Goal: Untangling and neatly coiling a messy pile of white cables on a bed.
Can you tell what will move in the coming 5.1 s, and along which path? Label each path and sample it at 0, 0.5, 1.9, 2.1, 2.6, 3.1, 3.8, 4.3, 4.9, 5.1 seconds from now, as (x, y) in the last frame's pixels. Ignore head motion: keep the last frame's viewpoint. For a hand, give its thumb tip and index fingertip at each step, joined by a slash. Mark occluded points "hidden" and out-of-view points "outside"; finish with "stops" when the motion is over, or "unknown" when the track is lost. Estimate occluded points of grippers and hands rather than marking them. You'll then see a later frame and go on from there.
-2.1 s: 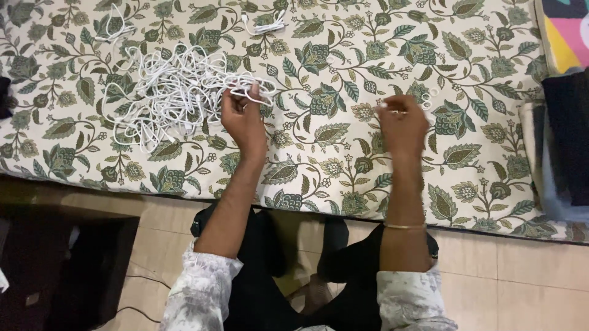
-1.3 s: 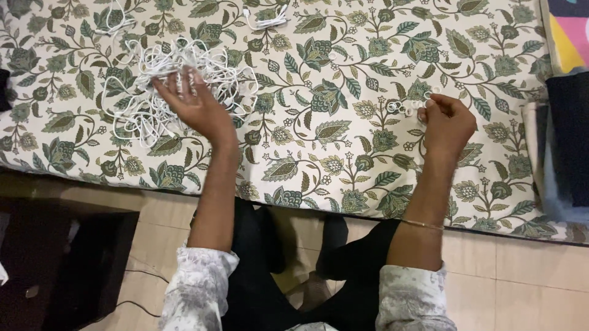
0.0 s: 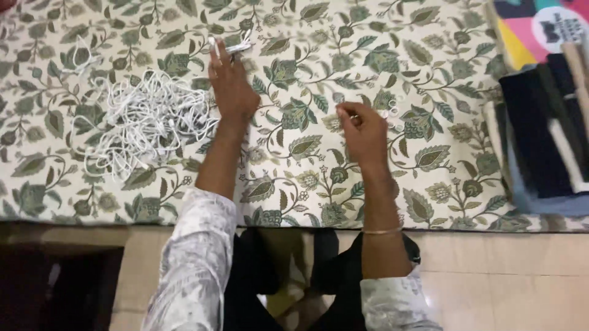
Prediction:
white cable: (234, 48) (255, 82) (270, 135) (276, 137) (278, 140) (282, 154) (271, 151) (272, 151) (272, 153) (267, 149)
left hand: (241, 87)/(235, 56) (252, 98)/(250, 90) (275, 146)/(265, 128) (280, 147)/(270, 129) (264, 144)/(267, 135) (271, 148)/(273, 142) (267, 141)/(280, 146) (265, 141)/(275, 142) (270, 138)/(274, 141) (265, 136)/(267, 139)
right hand: (340, 114)/(340, 108) (326, 114)/(323, 107) (297, 131)/(297, 125) (287, 141)/(286, 135) (322, 118)/(319, 118) (288, 148)/(282, 142) (279, 155)/(281, 149) (282, 152)/(277, 147) (281, 163)/(281, 159) (280, 169)/(278, 165)

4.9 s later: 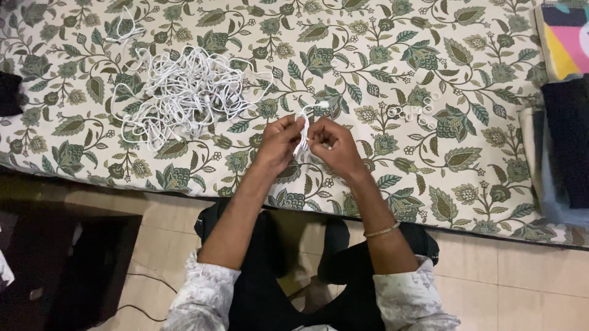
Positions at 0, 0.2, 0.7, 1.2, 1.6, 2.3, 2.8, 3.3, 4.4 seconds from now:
white cable: (303, 133) (298, 129) (291, 115) (292, 107) (282, 105) (261, 101) (213, 65) (213, 77) (321, 122)
left hand: (301, 118)/(304, 122) (296, 115)/(297, 119) (290, 115)/(292, 109) (295, 116)/(291, 108) (292, 117)/(286, 109) (271, 106)/(266, 104) (222, 87)/(204, 79) (263, 103)/(263, 100) (334, 146)/(338, 133)
right hand: (310, 145)/(311, 141) (308, 151)/(307, 147) (309, 136)/(309, 131) (318, 128)/(315, 123) (318, 129)/(314, 123) (437, 96)/(436, 88) (422, 97)/(416, 91) (399, 98)/(391, 92) (344, 124)/(342, 111)

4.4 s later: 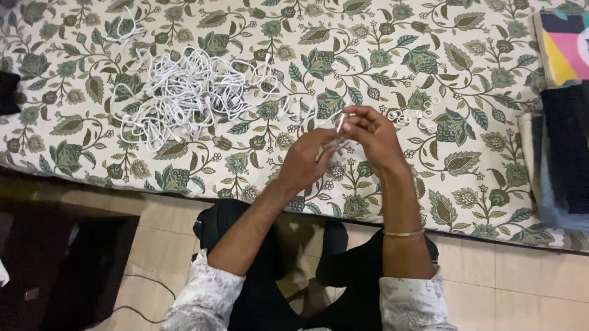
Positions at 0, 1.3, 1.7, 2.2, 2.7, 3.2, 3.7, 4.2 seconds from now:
white cable: (320, 124) (345, 130) (328, 124) (321, 126) (326, 127) (327, 132) (336, 147) (329, 150)
left hand: (333, 148)/(338, 136) (328, 152)/(328, 116) (322, 139)/(330, 122) (324, 137)/(328, 129) (313, 138)/(320, 125) (314, 134)/(313, 129) (332, 152)/(333, 146) (325, 150)/(321, 148)
right hand: (343, 126)/(342, 113) (404, 129)/(404, 141) (359, 129)/(355, 125) (338, 134)/(329, 129) (345, 120)/(328, 137) (344, 121)/(339, 152) (383, 111)/(364, 119) (347, 119)/(329, 130)

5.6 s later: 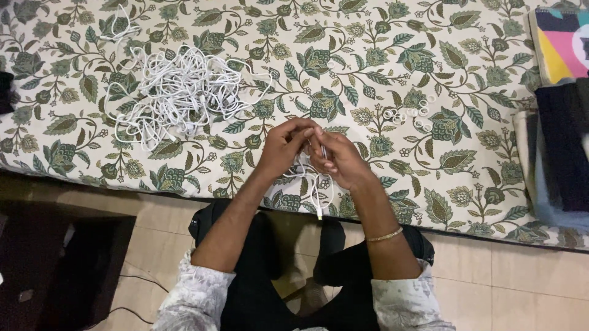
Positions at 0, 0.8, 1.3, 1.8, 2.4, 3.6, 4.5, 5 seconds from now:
white cable: (313, 167) (348, 136) (345, 140) (326, 145) (314, 149) (365, 132) (335, 140) (335, 140)
left hand: (311, 132)/(317, 130) (325, 145)/(329, 143) (329, 160)/(319, 159) (318, 160)/(315, 158) (311, 134)/(304, 133) (327, 153)/(312, 164) (334, 150)/(336, 139) (330, 142)/(334, 140)
right hand: (320, 128)/(322, 154) (400, 101)/(373, 102) (397, 104)/(369, 91) (323, 129)/(311, 140) (330, 125)/(322, 167) (404, 107)/(386, 91) (348, 120)/(332, 113) (351, 117)/(330, 114)

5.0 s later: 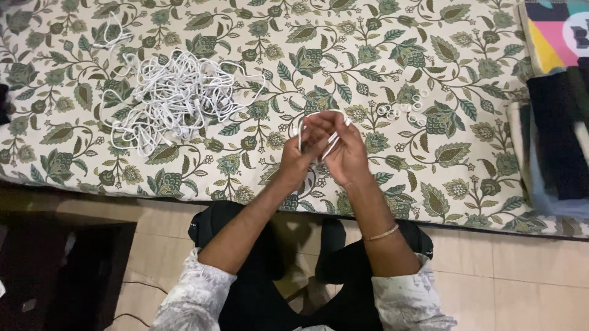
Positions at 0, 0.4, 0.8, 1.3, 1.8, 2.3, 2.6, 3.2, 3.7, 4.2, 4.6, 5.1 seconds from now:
white cable: (329, 140) (325, 145) (324, 148) (330, 145) (307, 129) (322, 150) (339, 141) (357, 131) (357, 131) (354, 132) (355, 131) (345, 137)
left hand: (324, 143)/(329, 140) (323, 147)/(326, 131) (322, 142)/(325, 137) (331, 145)/(331, 130) (312, 132)/(317, 112) (307, 128)/(311, 130) (319, 142)/(323, 147) (331, 150)/(325, 150) (330, 149)/(323, 152) (330, 148)/(322, 152) (330, 149)/(322, 154) (333, 160)/(323, 163)
right hand: (344, 117)/(323, 114) (331, 124)/(310, 130) (334, 121)/(307, 131) (346, 116)/(321, 134) (332, 117)/(334, 151) (329, 122)/(328, 153) (359, 109)/(336, 137) (397, 106)/(358, 105) (387, 107)/(354, 107) (381, 107)/(345, 111) (387, 106)/(345, 109) (362, 118)/(339, 115)

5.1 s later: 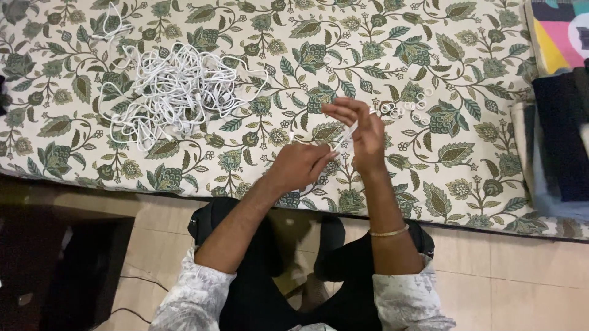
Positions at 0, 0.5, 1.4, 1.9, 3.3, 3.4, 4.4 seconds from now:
white cable: (347, 134) (336, 133) (310, 153) (305, 150) (309, 186) (318, 191) (327, 204)
left hand: (334, 157)/(324, 160) (323, 148)/(316, 145) (311, 141)/(303, 148) (310, 140)/(301, 150) (313, 169)/(314, 169) (315, 172)/(314, 174) (305, 202)/(315, 197)
right hand: (364, 115)/(341, 111) (361, 111)/(312, 130) (296, 162)/(302, 174) (300, 158)/(311, 169) (331, 170)/(323, 195) (345, 178)/(322, 209) (372, 203)/(319, 209)

